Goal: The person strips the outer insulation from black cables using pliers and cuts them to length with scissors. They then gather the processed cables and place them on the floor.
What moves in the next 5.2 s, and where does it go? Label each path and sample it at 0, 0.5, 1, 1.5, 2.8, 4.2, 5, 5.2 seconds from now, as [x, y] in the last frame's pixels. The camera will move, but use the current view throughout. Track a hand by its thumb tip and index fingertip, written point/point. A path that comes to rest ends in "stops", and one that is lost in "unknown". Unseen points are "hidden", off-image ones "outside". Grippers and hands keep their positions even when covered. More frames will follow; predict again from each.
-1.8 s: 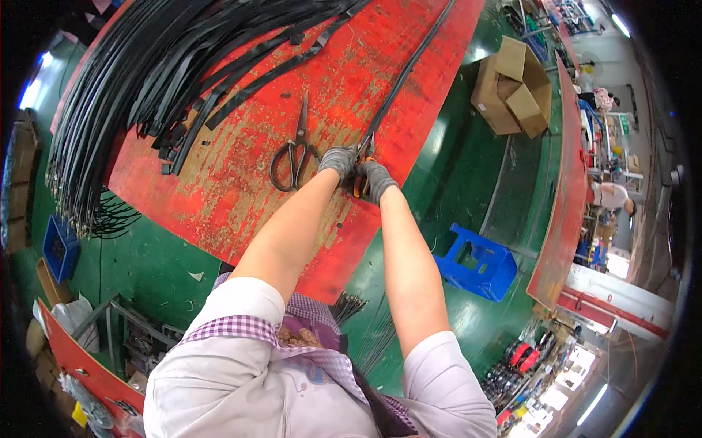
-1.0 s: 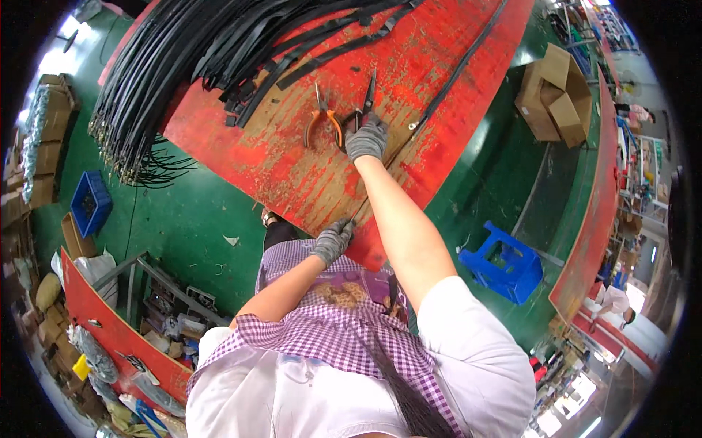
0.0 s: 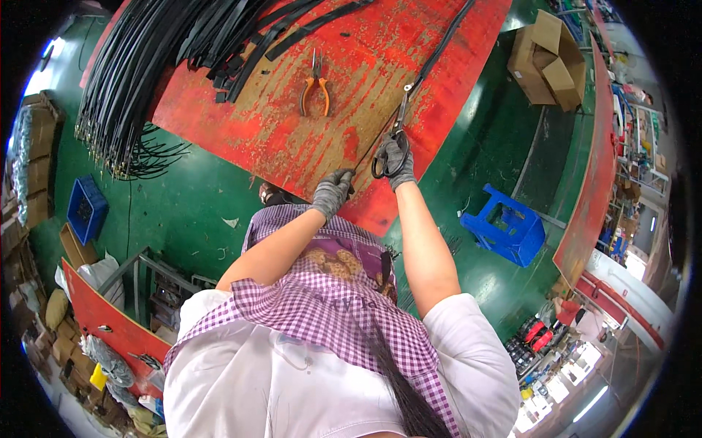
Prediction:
large black scissors: [395, 134] [395, 132] [397, 133] [401, 142] [347, 165] [324, 135] stops
long sleeved black cable: [441, 47] [441, 47] [441, 47] [441, 47] [441, 47] [479, 4] outside hidden
pull wire with metal spring tip: [363, 157] [366, 168] [376, 176] [376, 170] hidden [365, 188] [364, 170] hidden
left hand: [349, 175]/[353, 174] [360, 178]/[364, 178] [374, 182]/[380, 184] [370, 179]/[374, 181] [335, 212]/[338, 203] [415, 70]/[411, 77] outside outside
right hand: [385, 136]/[388, 139] [386, 133]/[388, 135] [392, 130]/[391, 135] [391, 151]/[395, 148] [344, 172]/[346, 162] [371, 208]/[372, 206] [347, 183]/[351, 177] [334, 170]/[337, 166]

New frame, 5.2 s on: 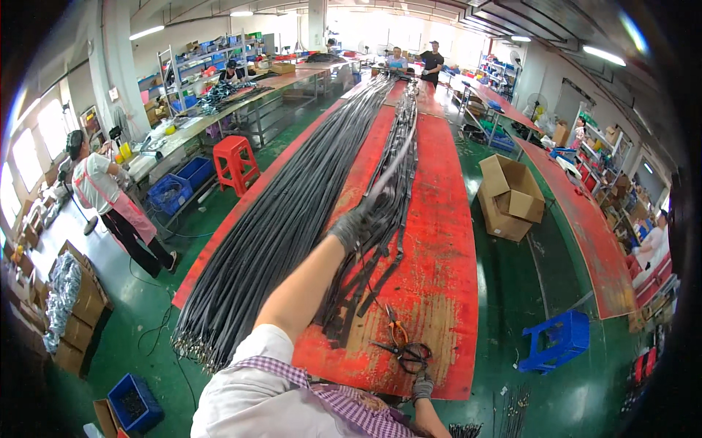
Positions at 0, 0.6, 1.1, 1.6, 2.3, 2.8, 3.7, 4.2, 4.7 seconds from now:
long sleeved black cable: [389, 171] [300, 220] [303, 240] [310, 255] [302, 286] [306, 294] [319, 271] [316, 278] [318, 285]
left hand: [366, 214]/[369, 217] [253, 285]/[253, 293] [264, 329]/[264, 330] [271, 359]/[272, 357] [263, 374]/[261, 377] [263, 398]/[261, 395] [283, 356]/[281, 354] [278, 370]/[278, 369] [277, 376]/[275, 376]
right hand: [416, 376]/[416, 373] [416, 382]/[414, 383] [416, 384]/[416, 384] [420, 382]/[420, 384] [424, 384]/[427, 380] [431, 376]/[430, 377] [461, 379]/[463, 380] stops

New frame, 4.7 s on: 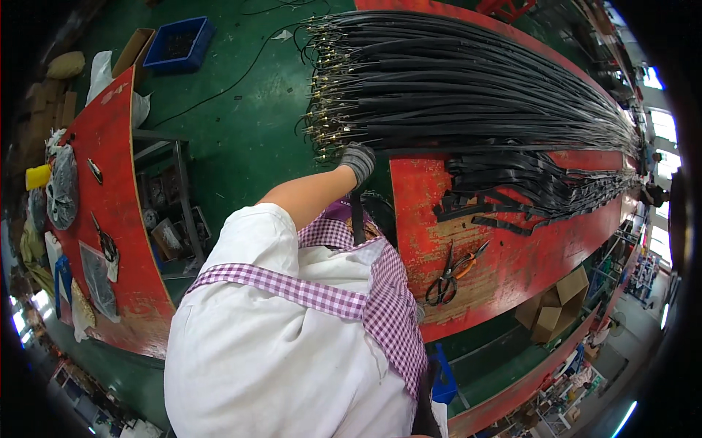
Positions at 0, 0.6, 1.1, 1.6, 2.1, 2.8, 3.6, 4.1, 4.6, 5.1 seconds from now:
long sleeved black cable: [472, 149] [481, 144] [491, 144] [489, 140] [505, 145] stops
flat black sleeve: hidden hidden hidden hidden hidden hidden hidden [561, 208] [584, 215] [554, 152]
left hand: [367, 161]/[364, 157] [376, 155]/[375, 150] [354, 158]/[351, 156] [357, 154]/[356, 152] [408, 229]/[410, 223] [434, 214]/[428, 208] [461, 219]/[461, 216] [460, 226]/[464, 222] stops
right hand: [418, 328]/[417, 330] [409, 295]/[406, 298] [407, 294]/[404, 293] [409, 295]/[405, 294] [391, 281]/[399, 279] [401, 262]/[401, 260] [516, 239]/[511, 240] [560, 202]/[558, 210] [575, 216]/[573, 216] [548, 166]/[547, 165]

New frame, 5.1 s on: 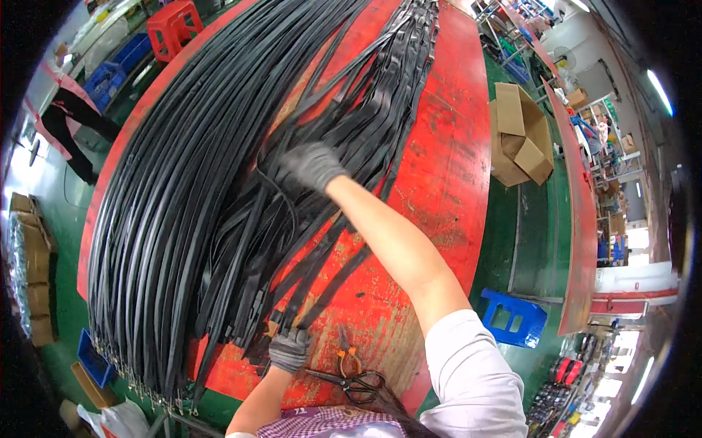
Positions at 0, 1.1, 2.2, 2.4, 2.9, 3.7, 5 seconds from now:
pull wire with metal spring tip: hidden hidden hidden hidden hidden outside [402, 411]
flat black sleeve: hidden [474, 111] [453, 216] [447, 223] [447, 223] [447, 223] hidden
left hand: [307, 339]/[302, 335] [307, 334]/[301, 332] [309, 396]/[303, 392] [301, 403]/[292, 396] [284, 422]/[279, 412] outside [401, 421]/[396, 419]
right hand: [298, 153]/[298, 151] [502, 172]/[490, 170] [397, 350]/[393, 356] outside/[355, 436] unknown

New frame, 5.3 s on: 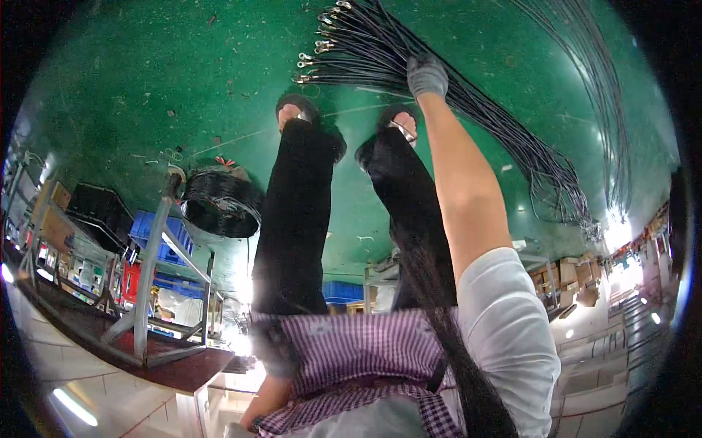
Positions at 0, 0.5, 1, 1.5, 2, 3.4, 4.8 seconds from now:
bundle of black cables with ring terminals: [461, 99] [473, 104] [473, 104] [477, 112] [533, 137] [378, 66] [378, 66]
black cable with ring terminal: [439, 88] [484, 143] [460, 136] [398, 128] hidden [483, 243] [291, 246]
left hand: [274, 329]/[274, 320] [256, 316]/[258, 307] [267, 315]/[261, 306] [255, 319]/[248, 312] [274, 302]/[273, 288] [265, 305]/[253, 283] [296, 277]/[297, 262]
right hand: [411, 59]/[426, 56] [430, 127]/[430, 118] [386, 118]/[396, 106] [427, 103]/[437, 96] [442, 102]/[454, 88] [390, 277]/[388, 263] [340, 81]/[333, 58]

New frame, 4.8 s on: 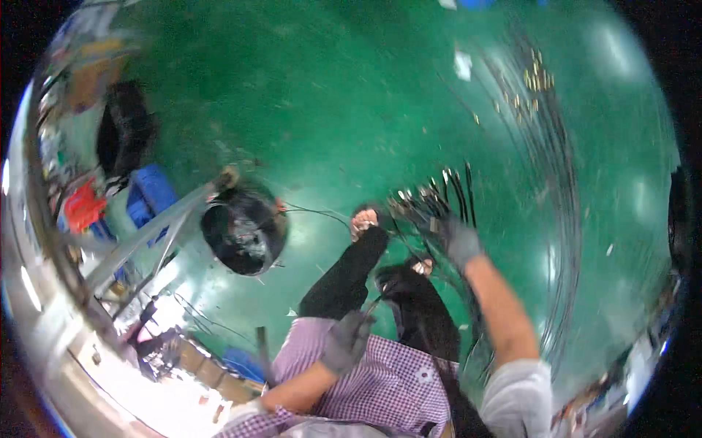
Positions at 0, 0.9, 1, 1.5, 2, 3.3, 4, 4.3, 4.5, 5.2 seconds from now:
pull wire with metal spring tip: [430, 224] outside outside outside hidden hidden hidden hidden hidden hidden
black cable with ring terminal: [373, 307] outside outside [106, 416] [112, 425] hidden hidden hidden hidden hidden
left hand: [366, 328]/[368, 318] outside outside [89, 429]/[86, 426] unknown
right hand: [444, 232]/[446, 216] outside outside outside unknown

